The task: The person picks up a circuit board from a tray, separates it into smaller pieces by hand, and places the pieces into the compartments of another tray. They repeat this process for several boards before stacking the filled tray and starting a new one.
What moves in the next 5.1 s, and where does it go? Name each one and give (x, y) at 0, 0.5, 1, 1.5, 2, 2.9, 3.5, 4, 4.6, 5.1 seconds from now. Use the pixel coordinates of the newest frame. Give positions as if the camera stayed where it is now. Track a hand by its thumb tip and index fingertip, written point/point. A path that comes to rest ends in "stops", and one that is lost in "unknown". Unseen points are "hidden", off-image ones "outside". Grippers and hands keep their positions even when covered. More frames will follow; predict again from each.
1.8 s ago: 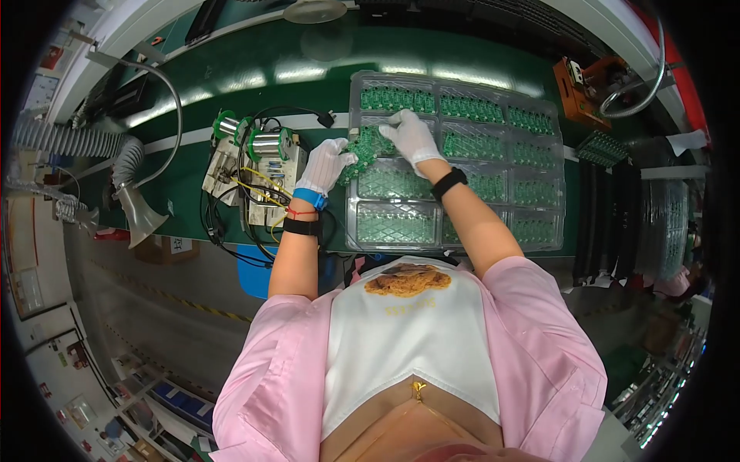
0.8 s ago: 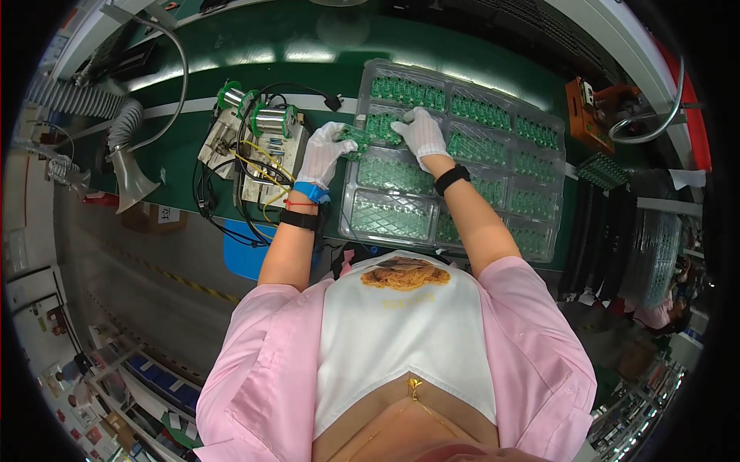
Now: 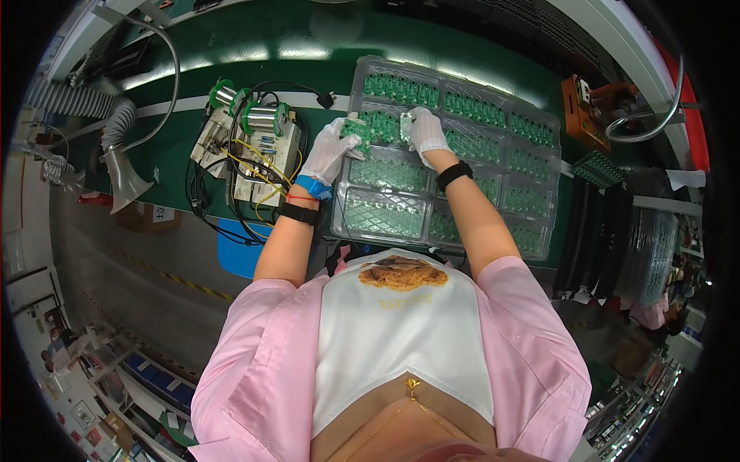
short green circuit board strip: (356, 134) (380, 147) (405, 134) (408, 125) hidden hidden hidden hidden hidden hidden
left hand: (363, 135)/(355, 125) (380, 143)/(375, 134) (414, 124)/(407, 117) (409, 124)/(406, 112) (395, 111)/(394, 101) (381, 147)/(386, 130) (386, 147)/(390, 129) (397, 153)/(396, 140) (406, 161)/(402, 139) (395, 148)/(390, 136)
right hand: (401, 121)/(410, 116) (380, 141)/(383, 139) (434, 124)/(428, 123) (421, 129)/(428, 118) (415, 126)/(421, 120) (394, 109)/(400, 103) (426, 142)/(425, 140) (407, 153)/(419, 130) (410, 150)/(418, 131) (456, 145)/(463, 128)

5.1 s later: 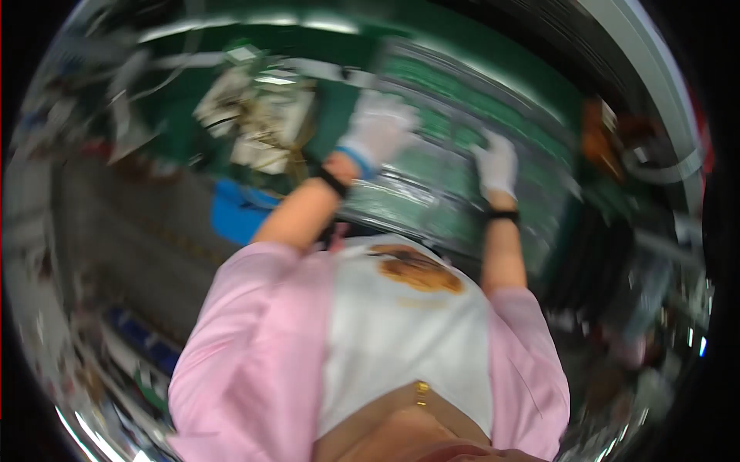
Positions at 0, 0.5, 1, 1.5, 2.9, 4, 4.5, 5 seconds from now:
green circuit board panel: (610, 203) (610, 203) (610, 203) hidden (598, 225) (429, 152) (482, 135) (482, 151)
long green circuit board strip: hidden hidden hidden hidden hidden hidden (370, 138) (367, 153)
small green circuit board piece: hidden (467, 138) (450, 129) hidden hidden hidden hidden hidden
left hand: (415, 136)/(413, 124) (433, 156)/(440, 134) (430, 152)/(436, 131) (416, 114)/(425, 101) (519, 262)/(508, 209) (431, 208)/(436, 173) (390, 149)/(391, 139) (378, 160)/(386, 159)
right hand: (476, 147)/(486, 132) (468, 142)/(479, 129) (449, 122)/(459, 115) (479, 141)/(497, 120) (606, 254)/(615, 249) (443, 179)/(445, 151) (497, 140)/(474, 136) (486, 166)/(476, 159)

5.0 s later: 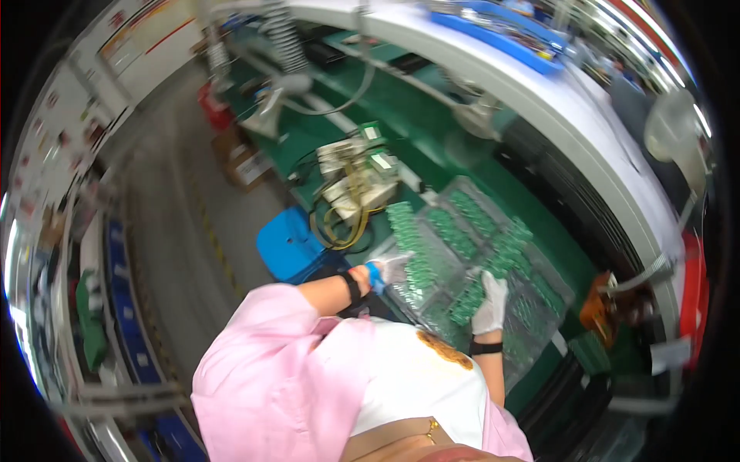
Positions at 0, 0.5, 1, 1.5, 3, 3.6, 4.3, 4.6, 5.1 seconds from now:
green circuit board panel: (491, 271) (469, 273) (445, 259) (431, 272) (452, 266) (424, 263) (428, 273) (444, 264) (446, 277)
left hand: (417, 249)/(421, 258) (418, 258)/(415, 259) (441, 261)/(439, 251) (425, 280)/(429, 265) (450, 272)/(455, 258) (431, 247)/(433, 242) (433, 266)/(441, 248) (446, 267)/(455, 245) (430, 290)/(439, 280)
right hand: (489, 273)/(484, 269) (465, 276)/(466, 270) (452, 256)/(469, 241) (437, 281)/(448, 280) (458, 272)/(467, 266) (503, 272)/(505, 273) (490, 270)/(503, 266) (451, 266)/(461, 260) (456, 278)/(459, 279)

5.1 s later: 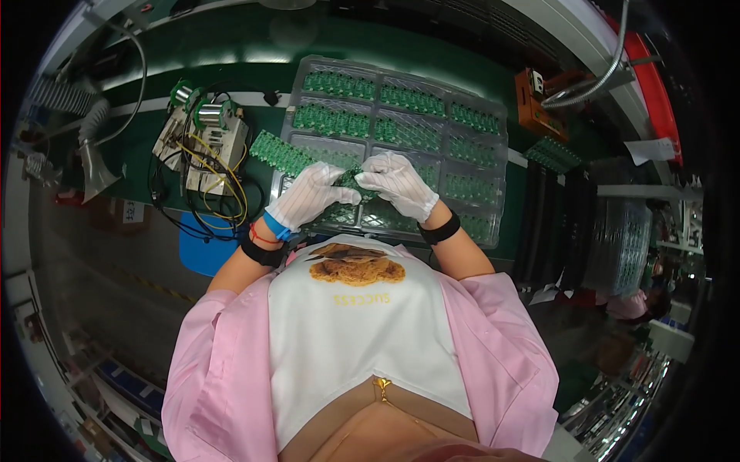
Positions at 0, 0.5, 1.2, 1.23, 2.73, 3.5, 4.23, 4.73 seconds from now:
green circuit board panel: (350, 185) (329, 187) (366, 186) (365, 189) (343, 179) (384, 179) (349, 178) (375, 176)
left hand: (346, 205)/(347, 189) (333, 179)/(325, 151) (361, 193)/(354, 187) (361, 193)/(354, 187) (351, 173)/(350, 145) (369, 194)/(373, 180) (348, 169)/(349, 149) (375, 177)/(371, 168)
right hand: (362, 182)/(366, 177) (402, 127)/(411, 126) (373, 183)/(376, 182) (376, 178)/(377, 177) (419, 134)/(430, 130) (396, 178)/(398, 174) (427, 136)/(437, 128) (376, 172)/(381, 169)

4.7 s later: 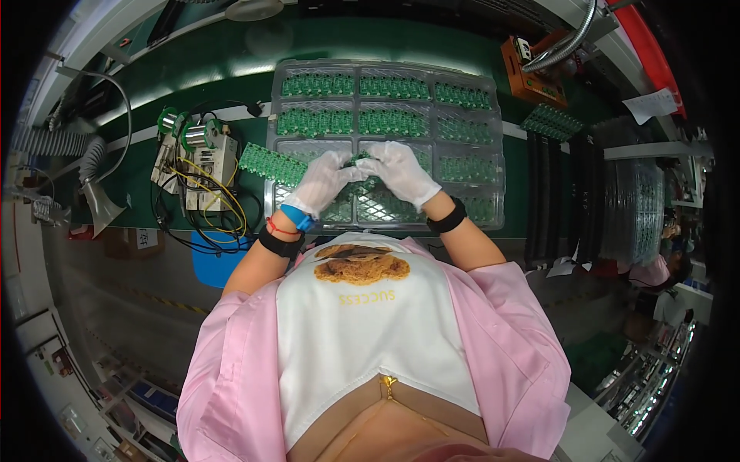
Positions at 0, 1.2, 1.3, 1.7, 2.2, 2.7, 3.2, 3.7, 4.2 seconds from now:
green circuit board panel: (361, 171) (354, 168) (360, 167) (384, 184) (361, 163) (371, 165) (364, 169) hidden hidden
left hand: (360, 171)/(356, 163) (352, 172)/(345, 144) (358, 174)/(352, 146) (369, 199)/(380, 184) (362, 168)/(359, 156) (371, 164)/(364, 157) (371, 164)/(368, 157) (359, 148)/(357, 143) (320, 182)/(330, 156)
right hand: (360, 166)/(366, 163) (415, 124)/(426, 120) (382, 151)/(389, 139) (394, 187)/(393, 181) (445, 121)/(449, 119) (391, 159)/(396, 152) (451, 122)/(453, 123) (412, 130)/(423, 116) (470, 121)/(477, 119)

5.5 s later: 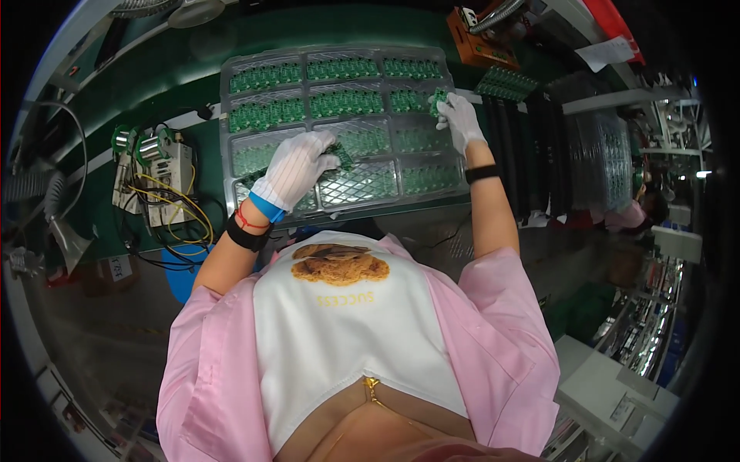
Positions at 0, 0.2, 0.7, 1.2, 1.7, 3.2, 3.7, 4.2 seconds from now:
long green circuit board strip: (310, 164) (329, 156) (386, 146) (398, 147) (394, 147) (417, 136) (394, 151) (383, 149)
small green circuit board piece: (437, 104) (424, 95) hidden hidden hidden hidden hidden hidden
left hand: (331, 164)/(330, 146) (333, 162)/(334, 137) (379, 159)/(378, 134) (396, 153)/(389, 144) (398, 148)/(389, 138) (407, 146)/(398, 135) (391, 140)/(385, 126) (380, 151)/(366, 138)
right hand: (433, 99)/(430, 102) (422, 96)/(430, 95) (393, 158)/(392, 150) (437, 98)/(434, 101) (420, 128)/(419, 118) (426, 135)/(424, 123) (445, 95)/(447, 95) (431, 113)/(436, 103)

